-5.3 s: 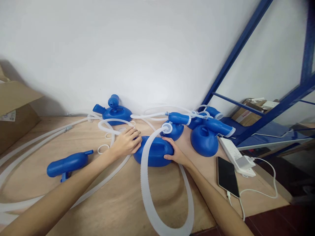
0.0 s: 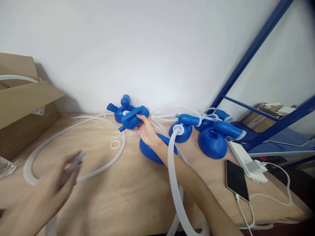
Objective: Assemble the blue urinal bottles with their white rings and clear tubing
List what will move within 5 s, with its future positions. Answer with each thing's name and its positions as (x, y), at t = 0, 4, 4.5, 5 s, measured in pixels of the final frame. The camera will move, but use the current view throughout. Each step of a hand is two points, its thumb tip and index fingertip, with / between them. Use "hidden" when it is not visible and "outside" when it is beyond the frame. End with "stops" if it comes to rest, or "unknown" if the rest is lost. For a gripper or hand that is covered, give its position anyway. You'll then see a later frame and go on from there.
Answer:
blue receiver cup with handle: (135, 117) (163, 111) (160, 109) (143, 127)
clear corrugated tube with cap: (52, 226) (107, 175) (124, 175) (134, 176)
left hand: (82, 164)/(82, 154) (134, 122)/(136, 132) unknown
right hand: (137, 114)/(142, 109) (164, 112)/(167, 99) (165, 106)/(149, 107) (140, 135)/(136, 118)

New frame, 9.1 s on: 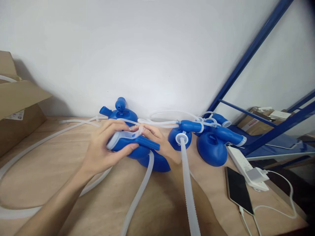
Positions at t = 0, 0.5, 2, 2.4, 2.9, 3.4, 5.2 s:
blue urinal bottle: (157, 162) (157, 162) (157, 162) (157, 162) (155, 155) (150, 167) (165, 144)
blue receiver cup with handle: (131, 146) (126, 146) (126, 151) (125, 149) (111, 133) (149, 142) (171, 128)
clear corrugated tube with cap: (137, 197) (128, 198) (124, 201) (130, 202) (122, 211) (185, 210) (208, 190)
white ring: (114, 140) hidden (117, 144) (109, 144) (100, 116) hidden (172, 120)
clear plastic lid with strap: (127, 135) (135, 130) (127, 136) (118, 138) (104, 115) hidden hidden
left hand: (135, 141)/(131, 133) (125, 137)/(136, 132) (125, 140)/(129, 142) (119, 155)/(128, 127) (118, 118)/(111, 110) (161, 131)/(154, 128) unknown
right hand: (141, 126)/(134, 131) (132, 134)/(128, 127) (132, 143)/(135, 140) (130, 141)/(132, 133) (156, 153)/(155, 140) (152, 166)/(155, 149) unknown

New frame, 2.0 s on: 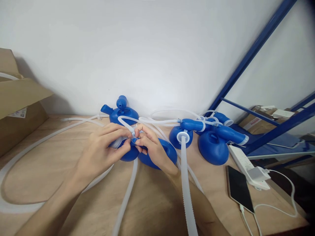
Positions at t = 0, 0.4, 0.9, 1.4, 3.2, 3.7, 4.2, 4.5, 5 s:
blue urinal bottle: (157, 156) (157, 156) (157, 153) (151, 165) (168, 141) stops
blue receiver cup with handle: (128, 149) (127, 147) (113, 131) (150, 140) (172, 125) stops
clear corrugated tube with cap: (127, 197) (131, 202) hidden (197, 215) (242, 164) stops
blue urinal bottle: (123, 116) (123, 116) (123, 116) (123, 116) hidden (125, 116) (128, 135) (131, 158) (146, 168)
blue receiver cup with handle: (122, 102) (122, 102) (122, 102) (122, 102) hidden (124, 102) (128, 117) (132, 136) (150, 146)
white ring: (118, 142) (111, 142) (102, 114) hidden (173, 118) (173, 118) hidden hidden hidden
white ring: hidden hidden hidden (113, 140) hidden (102, 106) (101, 120) (100, 133) (115, 140)
clear plastic lid with strap: (129, 134) (120, 136) (105, 112) hidden hidden hidden hidden hidden hidden
left hand: (127, 138)/(131, 139) (121, 152)/(130, 124) (119, 116)/(112, 108) (162, 129)/(155, 126) unknown
right hand: (134, 141)/(137, 137) (132, 139)/(134, 131) (157, 151)/(156, 138) (154, 164)/(156, 147) unknown

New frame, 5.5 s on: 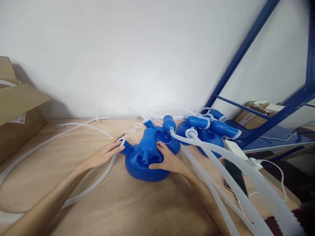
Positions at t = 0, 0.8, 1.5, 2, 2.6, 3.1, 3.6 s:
blue receiver cup with handle: (148, 144) (147, 144) (150, 145) (146, 144) (146, 142) (146, 139) (152, 133)
white ring: (139, 125) (139, 125) (139, 125) (137, 126) (135, 128) (135, 132) (132, 125)
left hand: (125, 146)/(129, 145) (125, 154)/(129, 155) (120, 145)/(123, 155) (146, 125)/(145, 124) (137, 130)/(137, 128) (138, 131)/(139, 133) (135, 123)/(136, 119)
right hand: (147, 169)/(148, 149) (146, 156)/(147, 153) (150, 156)/(148, 151) (149, 155)/(149, 148) (143, 149)/(152, 124) (146, 140)/(146, 126) (149, 149)/(160, 115)

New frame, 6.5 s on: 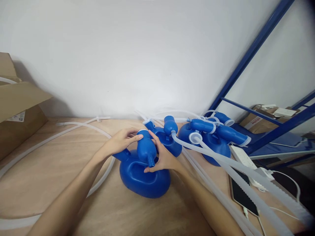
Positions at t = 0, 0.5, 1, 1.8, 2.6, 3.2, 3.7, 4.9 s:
blue urinal bottle: (145, 178) (141, 171) (140, 167) stops
blue receiver cup with handle: (146, 147) (143, 148) (141, 147) (141, 143) stops
clear corrugated tube with cap: (4, 172) (4, 172) (50, 137) outside outside outside outside outside
white ring: hidden (108, 157) (109, 151) (109, 151) (114, 147) stops
right hand: (145, 177)/(147, 131) (143, 165)/(146, 131) (143, 160)/(146, 130) (142, 157)/(146, 130) (143, 153)/(148, 128) stops

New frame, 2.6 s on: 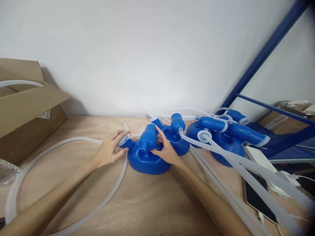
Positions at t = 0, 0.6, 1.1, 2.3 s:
clear corrugated tube with cap: (12, 200) (16, 188) outside outside
left hand: (125, 146)/(129, 132) (129, 141)/(127, 133) (131, 141)/(128, 131) (128, 144)/(121, 133)

